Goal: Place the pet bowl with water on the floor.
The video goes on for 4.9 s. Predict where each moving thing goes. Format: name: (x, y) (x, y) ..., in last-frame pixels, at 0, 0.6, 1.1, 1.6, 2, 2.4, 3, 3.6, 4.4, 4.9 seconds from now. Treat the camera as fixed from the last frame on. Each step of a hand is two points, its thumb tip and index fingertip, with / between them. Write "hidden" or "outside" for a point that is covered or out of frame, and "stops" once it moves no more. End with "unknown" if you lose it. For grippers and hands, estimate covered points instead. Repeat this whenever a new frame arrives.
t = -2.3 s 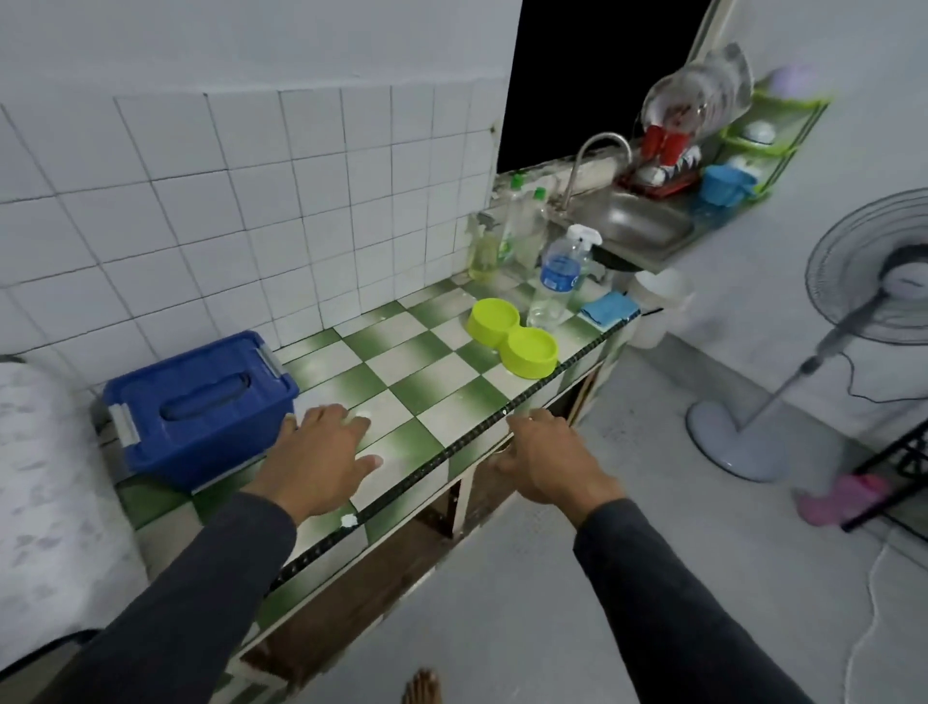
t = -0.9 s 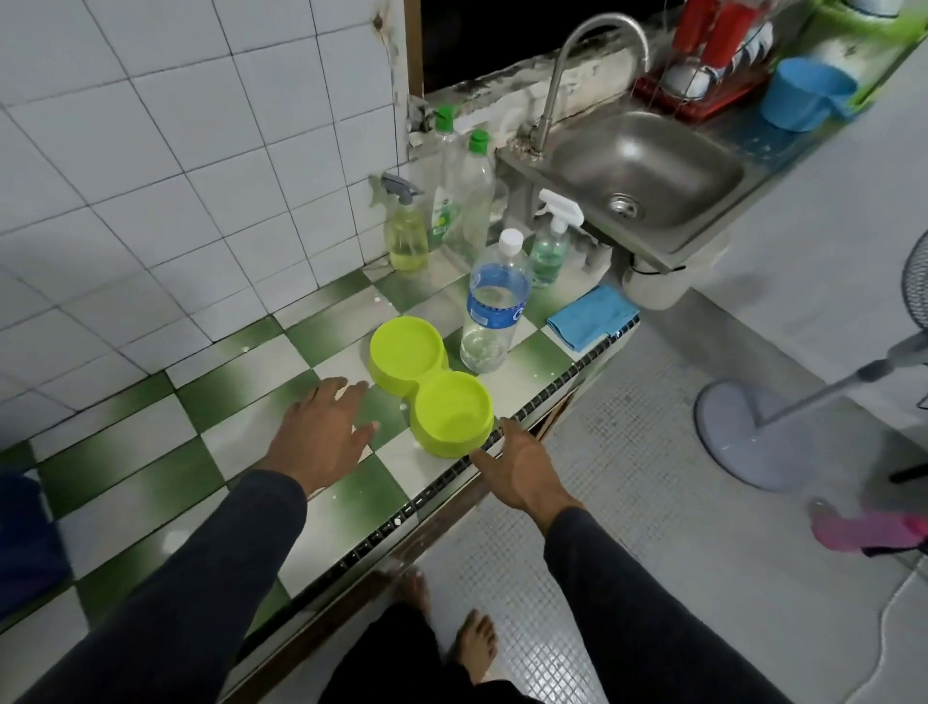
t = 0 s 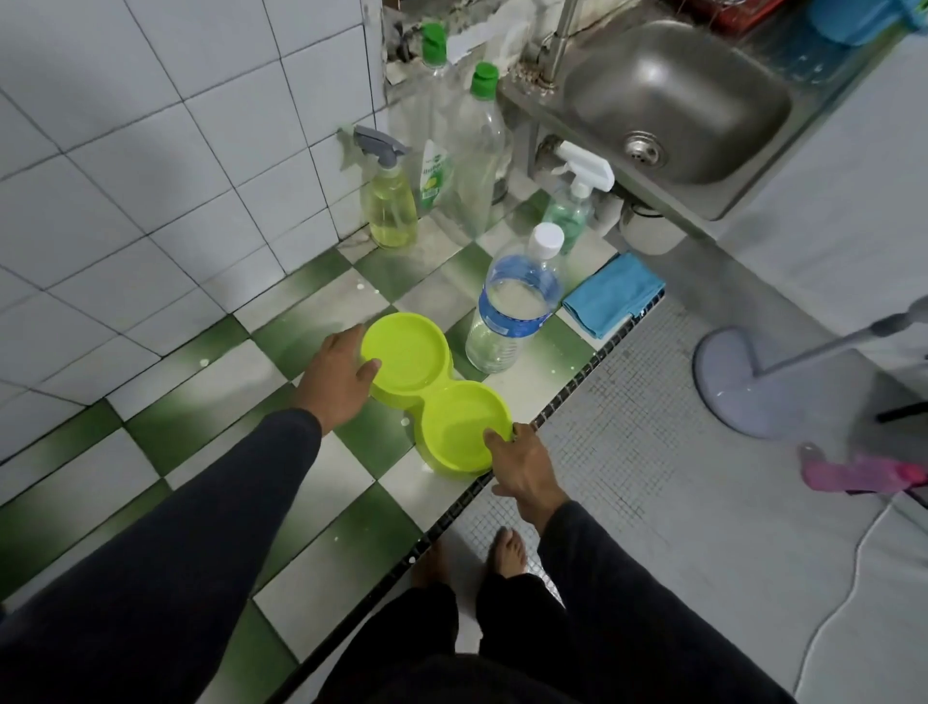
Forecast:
lime green double pet bowl: (434, 393) (435, 392) (436, 393) (436, 399) (422, 409) (393, 406) (343, 399) (291, 423) outside hidden
left hand: (375, 362)/(361, 328) (360, 347)/(366, 320) (360, 346)/(371, 324) (351, 341)/(353, 345) (317, 362)/(314, 377) (263, 388)/(279, 378) (161, 438)/(187, 407) (54, 549)/(89, 517) outside unknown
right hand: (489, 425)/(512, 425) (501, 428)/(504, 429) (506, 432)/(500, 432) (508, 417)/(506, 413) (514, 395)/(505, 392) (499, 373)/(486, 367) (454, 313)/(443, 317) (409, 296)/(390, 291) outside unknown

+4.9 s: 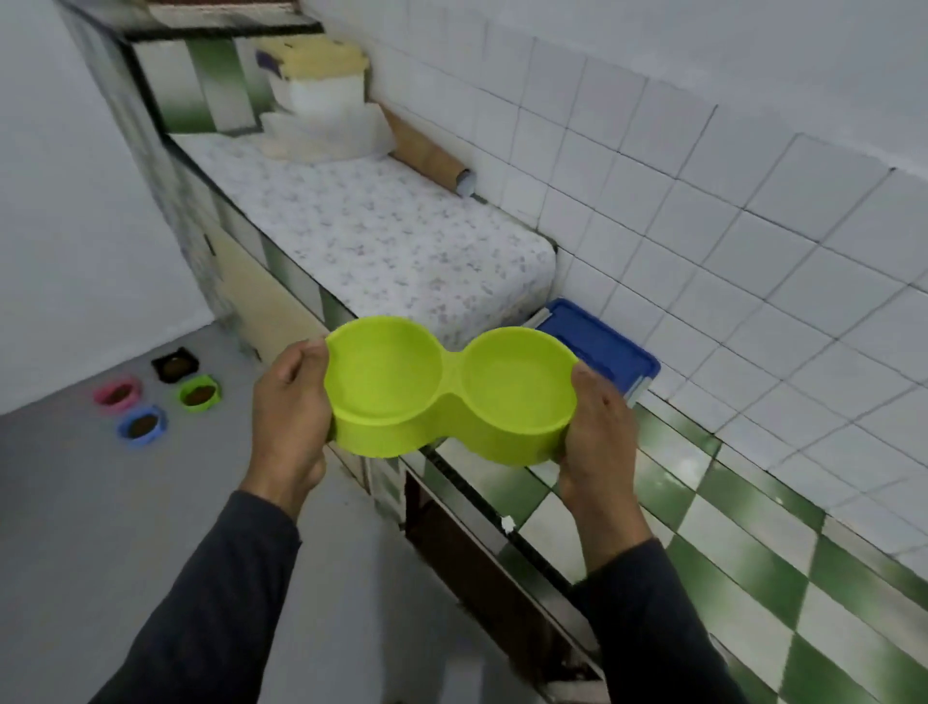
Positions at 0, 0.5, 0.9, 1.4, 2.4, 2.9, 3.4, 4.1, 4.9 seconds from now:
lime green double pet bowl: (451, 385) (193, 347) (68, 285) outside outside outside outside outside outside
left hand: (318, 339)/(342, 346) (33, 360)/(74, 364) outside outside outside outside outside outside outside
right hand: (581, 362)/(567, 356) (329, 296)/(316, 291) (194, 238)/(183, 235) (77, 204)/(76, 209) outside outside outside outside (14, 414)/(14, 413)

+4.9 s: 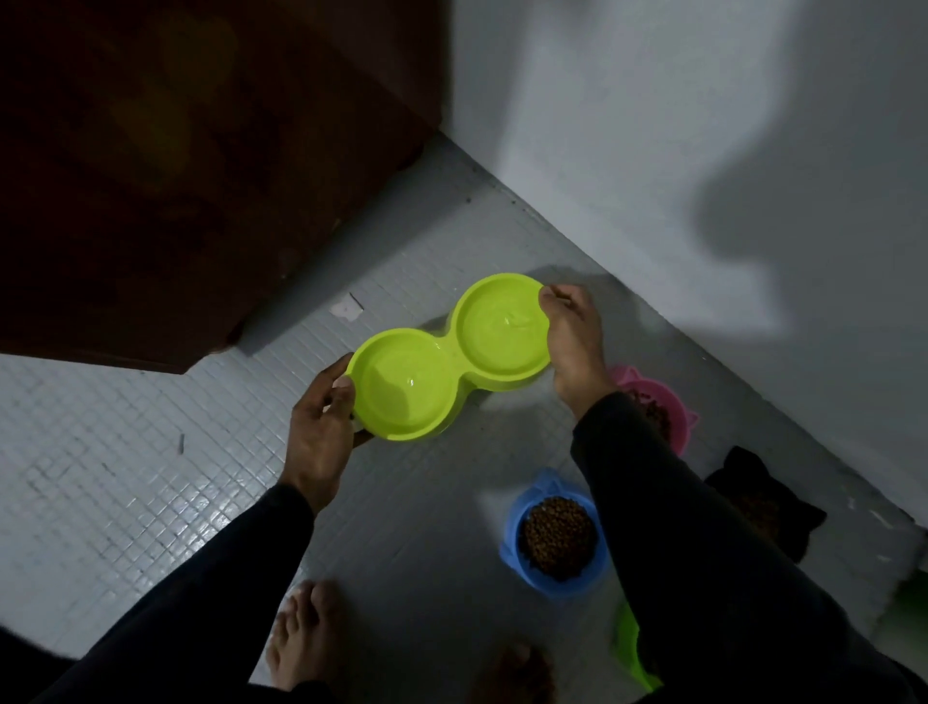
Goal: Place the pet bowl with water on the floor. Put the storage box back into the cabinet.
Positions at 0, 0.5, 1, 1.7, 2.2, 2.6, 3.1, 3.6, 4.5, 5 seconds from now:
lime green double pet bowl: (452, 357) (449, 382) (445, 382) (443, 383) (470, 384) (470, 384) (470, 384) (470, 384) (470, 384) hidden
left hand: (343, 376)/(356, 356) (364, 411)/(364, 384) (372, 420)/(369, 394) (370, 423)/(370, 400) (382, 418)/(355, 404) (382, 467)/(354, 441) (353, 606)/(324, 521) unknown
right hand: (542, 293)/(544, 293) (530, 313)/(527, 296) (526, 332)/(521, 299) (520, 337)/(522, 314) (522, 350)/(537, 325) (535, 435)/(545, 406) (723, 670)/(722, 622) unknown

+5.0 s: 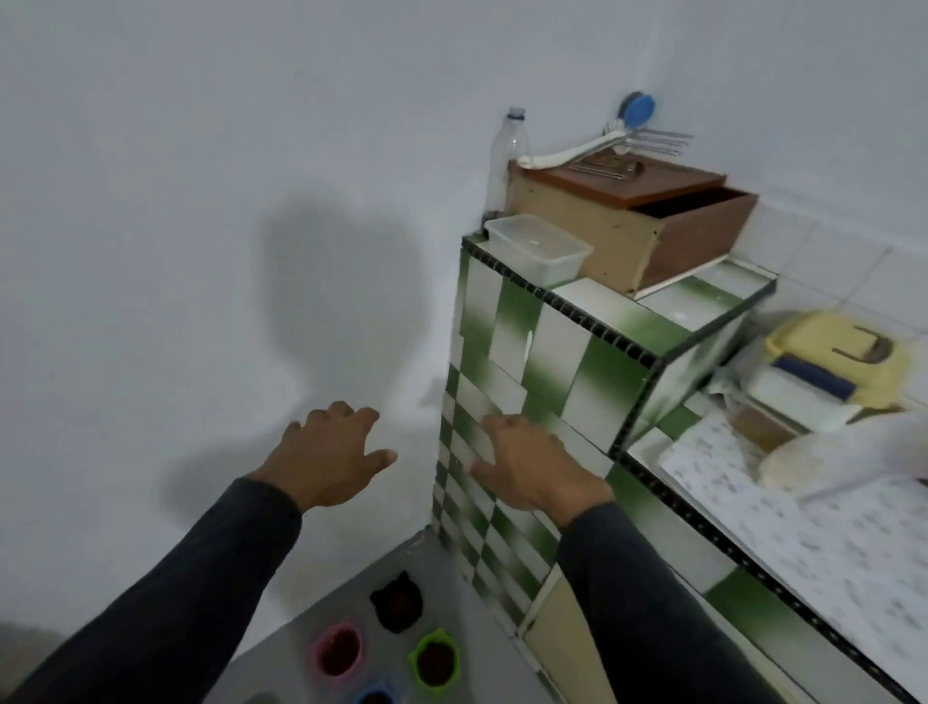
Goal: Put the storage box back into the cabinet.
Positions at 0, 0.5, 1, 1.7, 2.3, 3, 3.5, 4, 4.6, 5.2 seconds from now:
left hand: (393, 447)/(373, 407) (582, 569)/(565, 526) outside outside outside outside outside outside outside outside
right hand: (467, 462)/(482, 428) (712, 607)/(722, 587) outside unknown

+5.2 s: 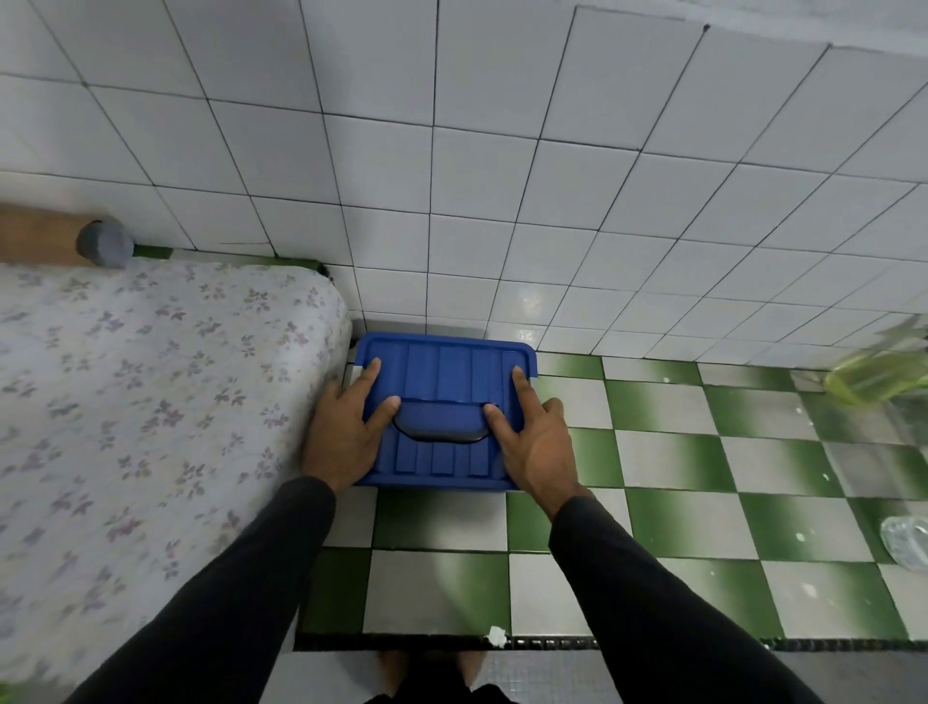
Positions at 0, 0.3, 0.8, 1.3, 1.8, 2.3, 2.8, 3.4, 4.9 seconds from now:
blue storage box with handle: (441, 411) (445, 437) (471, 556) outside outside outside outside outside (443, 616)
left hand: (392, 396)/(370, 358) (390, 416)/(368, 370) (402, 523)/(370, 464) outside/(377, 655) outside outside outside (409, 665)/(396, 633) (417, 564)/(405, 541)
right hand: (492, 403)/(525, 362) (502, 429)/(540, 383) (538, 531)/(575, 467) outside/(625, 635) outside outside outside (475, 664)/(488, 633) (471, 567)/(485, 545)

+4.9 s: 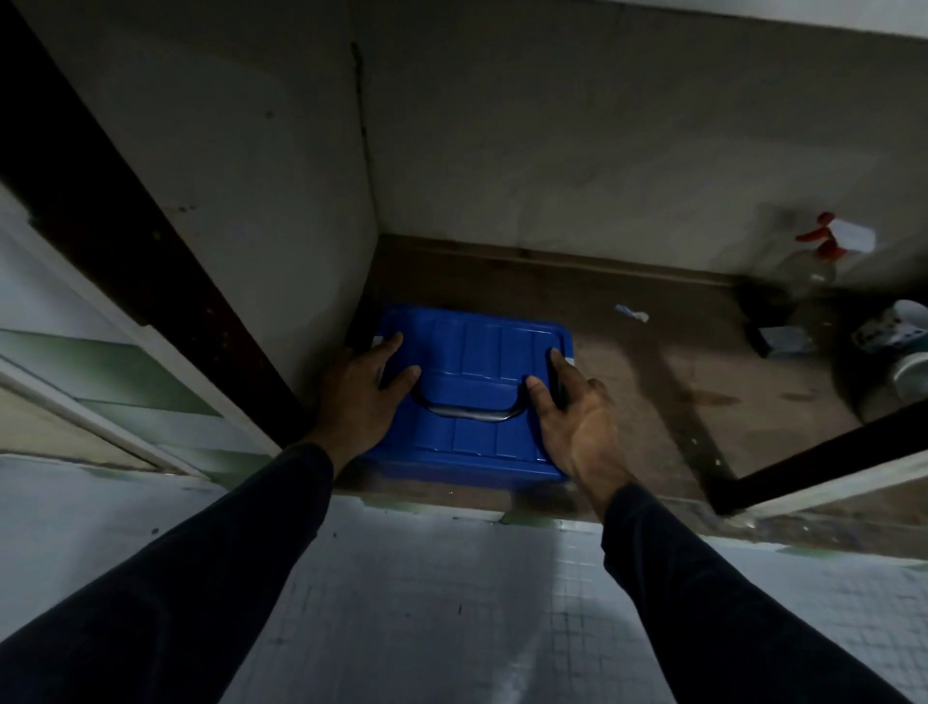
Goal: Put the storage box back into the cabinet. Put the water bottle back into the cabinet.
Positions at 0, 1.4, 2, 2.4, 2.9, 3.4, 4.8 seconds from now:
blue storage box with handle: (470, 392) (519, 320) (519, 320) (519, 320) (519, 320) (519, 320) hidden
left hand: (413, 367)/(393, 334) (438, 424)/(408, 384) outside/(383, 614) unknown
right hand: (533, 373)/(561, 344) (526, 432)/(554, 385) outside/(744, 603) unknown

